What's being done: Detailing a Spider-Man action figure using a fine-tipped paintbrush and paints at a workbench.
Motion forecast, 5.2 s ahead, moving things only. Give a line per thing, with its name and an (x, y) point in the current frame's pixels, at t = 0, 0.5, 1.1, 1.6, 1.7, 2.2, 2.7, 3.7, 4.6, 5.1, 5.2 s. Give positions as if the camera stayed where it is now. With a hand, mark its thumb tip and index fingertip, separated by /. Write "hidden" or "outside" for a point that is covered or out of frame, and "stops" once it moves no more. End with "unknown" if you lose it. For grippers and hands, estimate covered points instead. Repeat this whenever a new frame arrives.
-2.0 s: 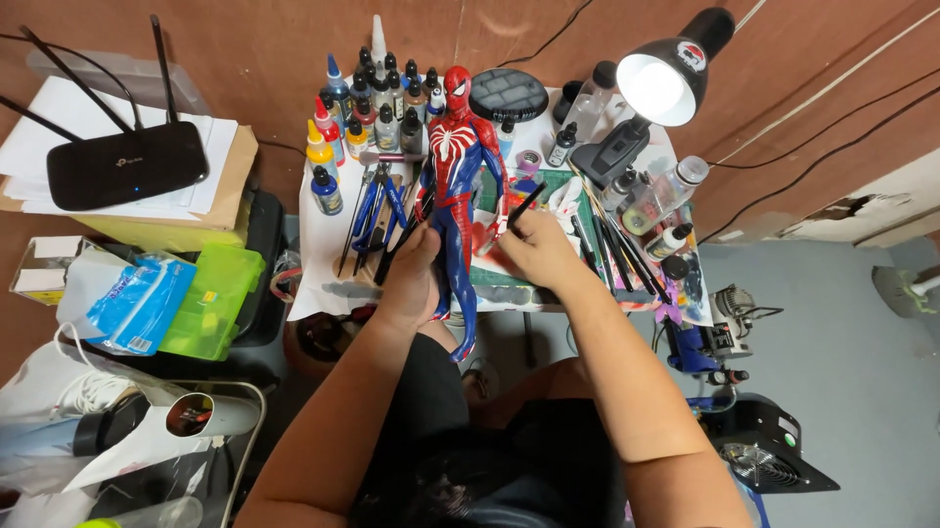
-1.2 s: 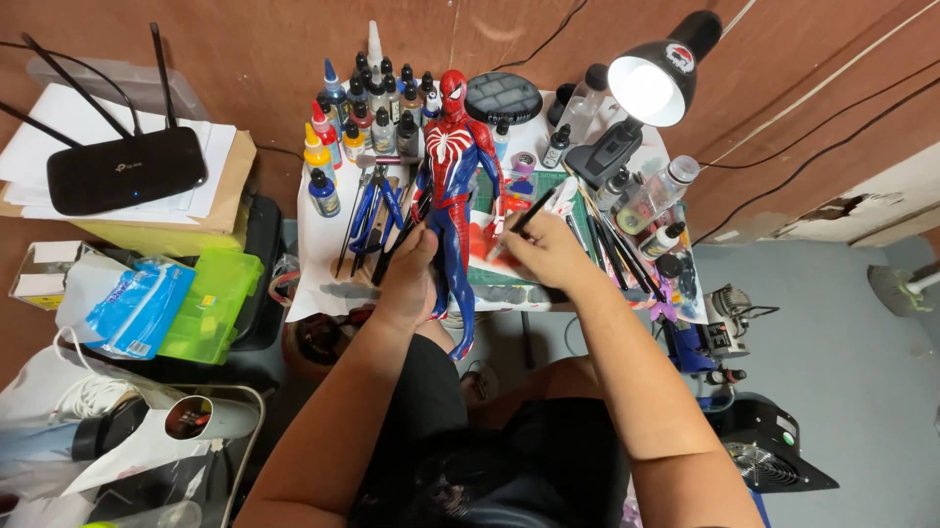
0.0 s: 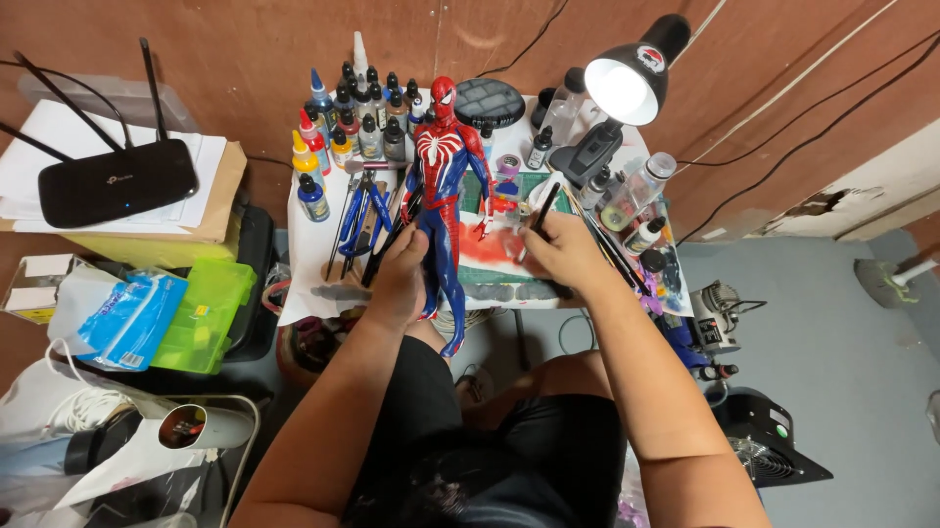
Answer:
Spider-Man action figure: (441, 202) (443, 205) (443, 204) (444, 205) (444, 205) (444, 205) (444, 206) (463, 233) (495, 266) stops
black-handled paintbrush: (539, 221) (540, 220) (533, 227) (529, 223) (534, 222) (544, 235) (551, 239) (602, 356) (585, 400) (599, 412) (584, 398)
left hand: (429, 222)/(440, 206) (430, 226)/(439, 208) (430, 225)/(442, 209) (432, 223)/(442, 210) (432, 225)/(441, 211) (432, 222)/(438, 208) (426, 229)/(432, 213) (441, 255)/(459, 235) (466, 276)/(488, 267) stops
right hand: (525, 240)/(527, 246) (523, 231)/(528, 240) (519, 238)/(535, 251) (516, 240)/(527, 245) (516, 233)/(528, 241) (526, 243)/(530, 249) (535, 245)/(539, 250) (561, 344)/(569, 326) (548, 375)/(544, 355) (558, 386)/(552, 365) (549, 376)/(543, 355)

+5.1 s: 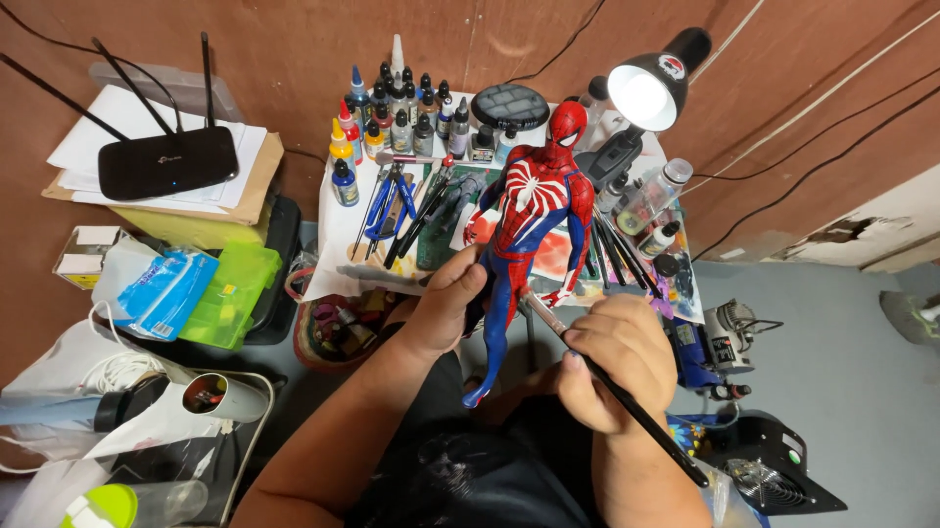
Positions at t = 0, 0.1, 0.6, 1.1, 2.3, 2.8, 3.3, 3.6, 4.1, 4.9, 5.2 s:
Spider-Man action figure: (514, 251) (515, 252) (516, 251) (513, 251) (511, 251) (509, 249) (505, 247) (505, 248) (505, 250) (497, 234) (500, 235)
black-handled paintbrush: (605, 380) (592, 368) (602, 374) (602, 361) (603, 370) (594, 376) (594, 378) (592, 363) (586, 375) stops
left hand: (486, 257)/(507, 254) (487, 257)/(508, 254) (486, 261)/(509, 251) (482, 263)/(506, 250) (482, 264)/(499, 241) (483, 256)/(506, 239) (482, 258)/(503, 244) (477, 260)/(496, 240) stops
right hand: (568, 354)/(563, 337) (560, 345)/(555, 327) (567, 351)/(561, 332) (564, 338)/(561, 320) (559, 343)/(553, 329) (552, 347)/(546, 335) (553, 352)/(547, 339) (555, 337)/(550, 323) (547, 348)/(542, 336) (547, 359)/(543, 343) (544, 359)/(537, 343)

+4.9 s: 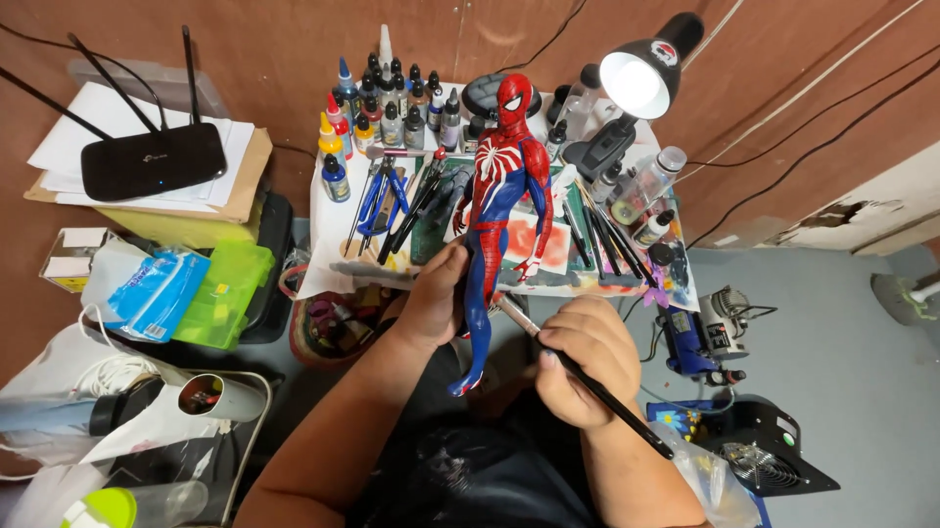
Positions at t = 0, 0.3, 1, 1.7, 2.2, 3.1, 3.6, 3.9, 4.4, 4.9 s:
Spider-Man action figure: (491, 229) (494, 229) (500, 238) (510, 249) (508, 250) (490, 201) (480, 186) (486, 190) (482, 195) (495, 208)
black-handled paintbrush: (580, 375) (578, 374) (578, 373) (591, 351) (603, 345) (646, 363) (597, 362) (554, 321) (554, 296) (623, 306)
left hand: (465, 250)/(485, 237) (466, 248)/(486, 233) (473, 249)/(490, 230) (483, 252)/(497, 227) (486, 257)/(501, 234) (498, 265)/(492, 232) (489, 270)/(465, 230) (486, 274)/(464, 230) (483, 276)/(460, 232) (488, 283)/(477, 239)
right hand: (543, 354)/(539, 338) (540, 354)/(532, 337) (540, 351)/(535, 336) (555, 325)/(550, 313) (568, 318)/(566, 305) (619, 340)/(616, 326) (577, 352)/(576, 335) (535, 308)/(535, 291) (534, 276)/(536, 270) (608, 292)/(609, 289)

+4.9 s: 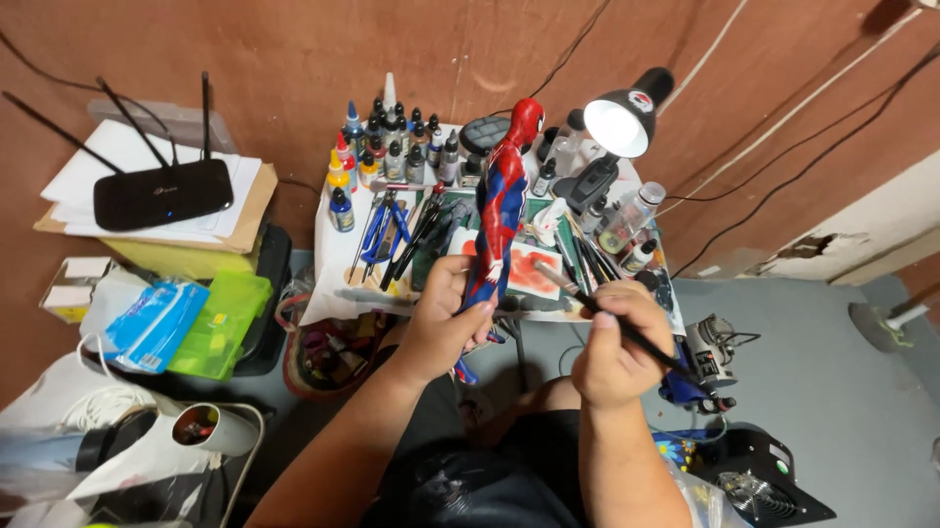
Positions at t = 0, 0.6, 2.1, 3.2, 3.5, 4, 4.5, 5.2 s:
black-handled paintbrush: (615, 321) (575, 343) (554, 367) (547, 354) (546, 339) (545, 336) (610, 379) (665, 380)
left hand: (489, 304)/(479, 264) (494, 319)/(486, 283) (495, 300)/(482, 263) (492, 302)/(475, 261) (491, 302)/(473, 261) (491, 305)/(473, 263) (487, 300)/(473, 264) (472, 288)/(468, 277)
right hand: (602, 308)/(602, 306) (552, 329)/(550, 315) (533, 348)/(532, 338) (522, 336)/(521, 328) (523, 326)/(526, 315) (523, 322)/(523, 311) (589, 363)/(584, 344) (648, 362)/(649, 351)

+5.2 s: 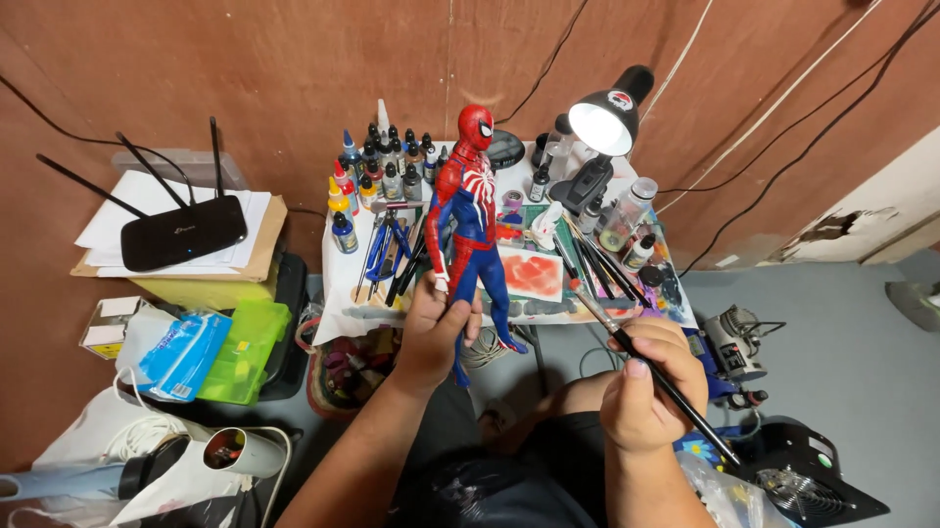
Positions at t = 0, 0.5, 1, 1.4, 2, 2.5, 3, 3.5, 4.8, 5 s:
Spider-Man action figure: (470, 243) (499, 265) (509, 271) (508, 273) (498, 269) (501, 271) (493, 270) (494, 276) (486, 295) (488, 297)
black-handled paintbrush: (655, 375) (590, 379) (558, 361) (558, 365) (589, 369) (578, 361) (596, 360) (610, 339) (633, 314) (627, 313)
left hand: (466, 299)/(462, 289) (484, 324)/(477, 312) (497, 325)/(494, 290) (495, 327)/(487, 288) (483, 324)/(484, 295) (480, 325)/(491, 293) (471, 321)/(485, 293) (468, 324)/(486, 296) (454, 337)/(478, 307) (455, 338)/(478, 310)
right hand: (637, 359)/(638, 348) (564, 360)/(565, 351) (533, 342)/(531, 326) (535, 347)/(536, 333) (557, 346)/(557, 330) (548, 340)/(546, 327) (561, 336)/(560, 325) (574, 310)/(574, 310) (609, 298)/(604, 299) (603, 297)/(600, 300)

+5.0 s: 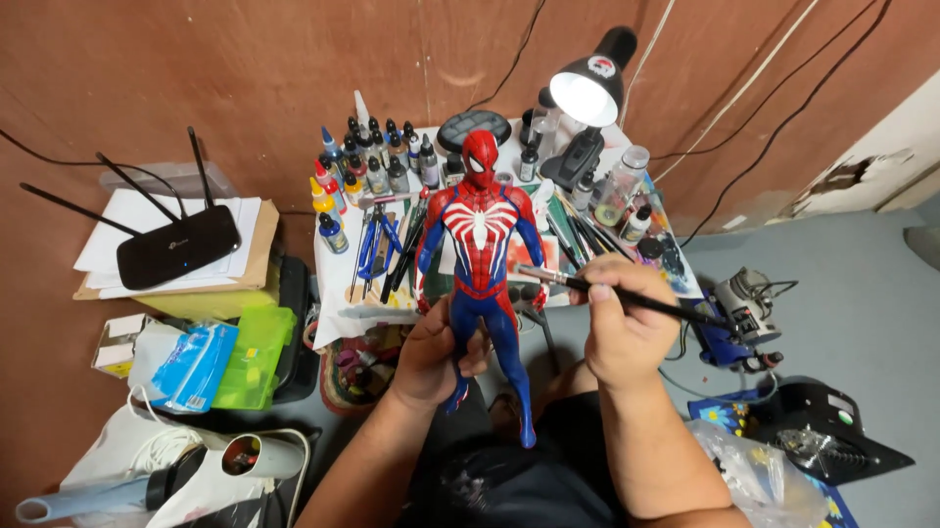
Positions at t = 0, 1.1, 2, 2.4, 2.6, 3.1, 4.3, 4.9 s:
Spider-Man action figure: (482, 287) (482, 283) (474, 282) (476, 288) (480, 292) (479, 291) (462, 281) (468, 280)
black-handled paintbrush: (623, 295) (620, 300) (654, 301) (645, 263) (628, 222) (635, 212) (676, 201) (634, 238)
left hand: (451, 332)/(473, 301) (456, 325)/(473, 303) (449, 319)/(467, 295) (446, 324)/(464, 306) (449, 327)/(468, 304) (448, 325)/(466, 308) (433, 321)/(455, 312) (437, 313)/(456, 307)
right hand: (596, 280)/(593, 283) (592, 287)/(587, 290) (632, 288)/(628, 287) (617, 247)/(611, 248) (587, 209)/(584, 214) (590, 200)/(589, 214) (638, 188)/(630, 193) (606, 223)/(602, 221)

